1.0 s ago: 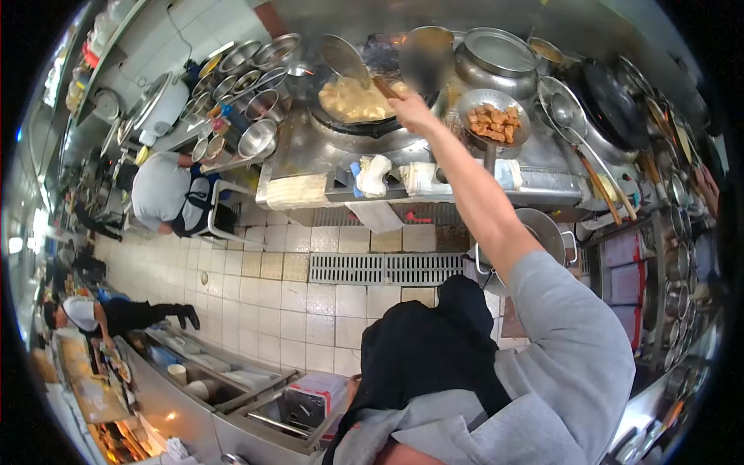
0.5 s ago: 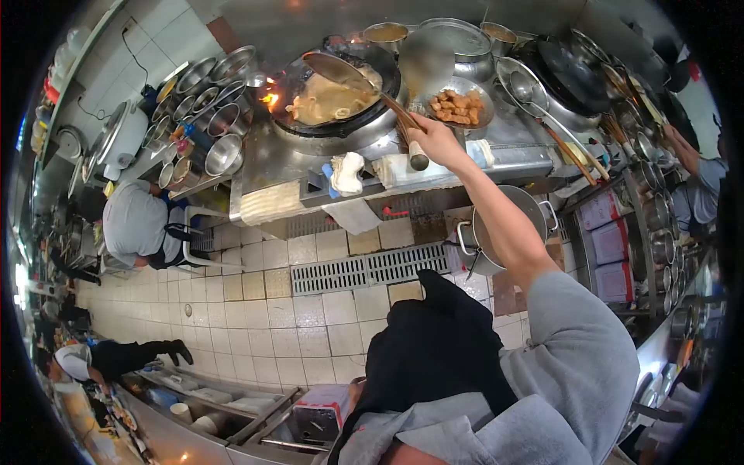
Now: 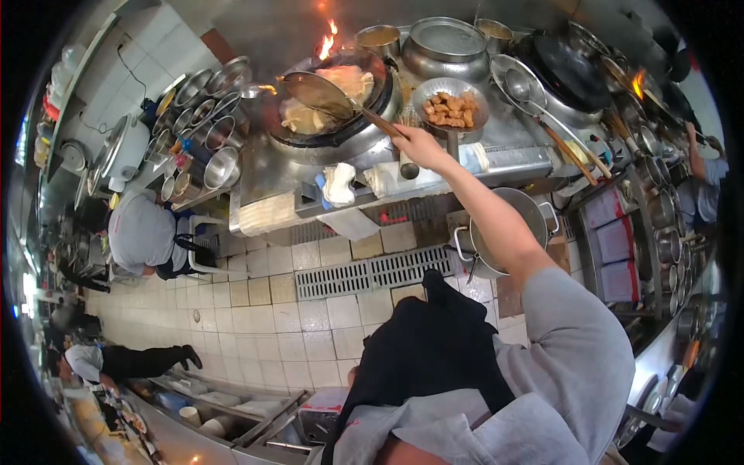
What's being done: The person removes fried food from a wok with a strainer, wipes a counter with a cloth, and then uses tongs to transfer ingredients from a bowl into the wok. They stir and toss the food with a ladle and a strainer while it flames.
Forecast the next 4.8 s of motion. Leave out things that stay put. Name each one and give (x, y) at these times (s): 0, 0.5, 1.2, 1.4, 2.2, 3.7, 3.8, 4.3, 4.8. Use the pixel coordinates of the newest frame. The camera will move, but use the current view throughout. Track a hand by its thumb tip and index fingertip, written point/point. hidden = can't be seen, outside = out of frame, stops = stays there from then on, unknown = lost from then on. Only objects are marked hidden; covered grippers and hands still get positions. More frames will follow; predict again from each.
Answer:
mesh strainer with wooden handle: (321, 95) (343, 48) (343, 78) (328, 68) (415, 18) (345, 38) (378, 22) (353, 49) (305, 84)
left hand: (366, 370)/(363, 369) (370, 369)/(367, 367) (375, 376)/(371, 375) (375, 376)/(372, 375) (376, 364)/(372, 361) (363, 364)/(359, 361) (365, 363)/(361, 362) (370, 376)/(366, 372) (367, 342)/(366, 339)
right hand: (397, 139)/(393, 124) (399, 110)/(398, 98) (378, 117)/(379, 123) (380, 116)/(377, 115) (439, 93)/(441, 80) (416, 99)/(413, 89) (430, 97)/(428, 85) (404, 108)/(401, 94) (370, 119)/(367, 117)

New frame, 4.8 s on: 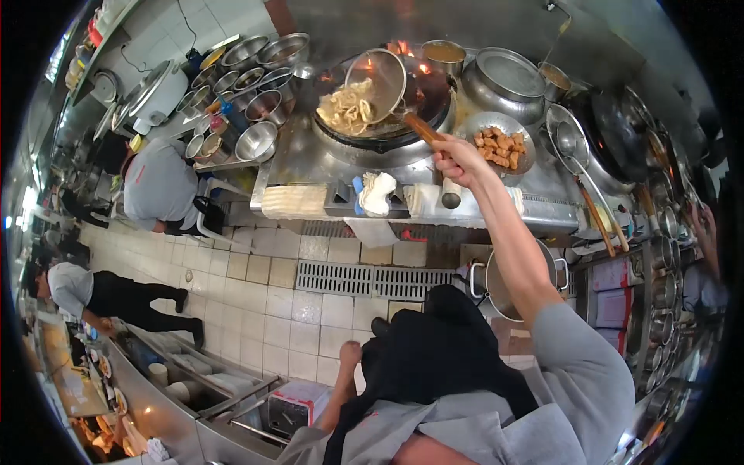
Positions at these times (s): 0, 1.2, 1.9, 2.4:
mesh strainer with wooden handle: (377, 86) (438, 55) (340, 79) (400, 49)
left hand: (359, 351)/(359, 347) (438, 260)/(430, 242) (365, 369)/(357, 367) (359, 367)/(353, 365)
right hand: (433, 143)/(430, 139) (489, 133)/(492, 117) (439, 118)/(430, 98) (496, 83)/(484, 65)

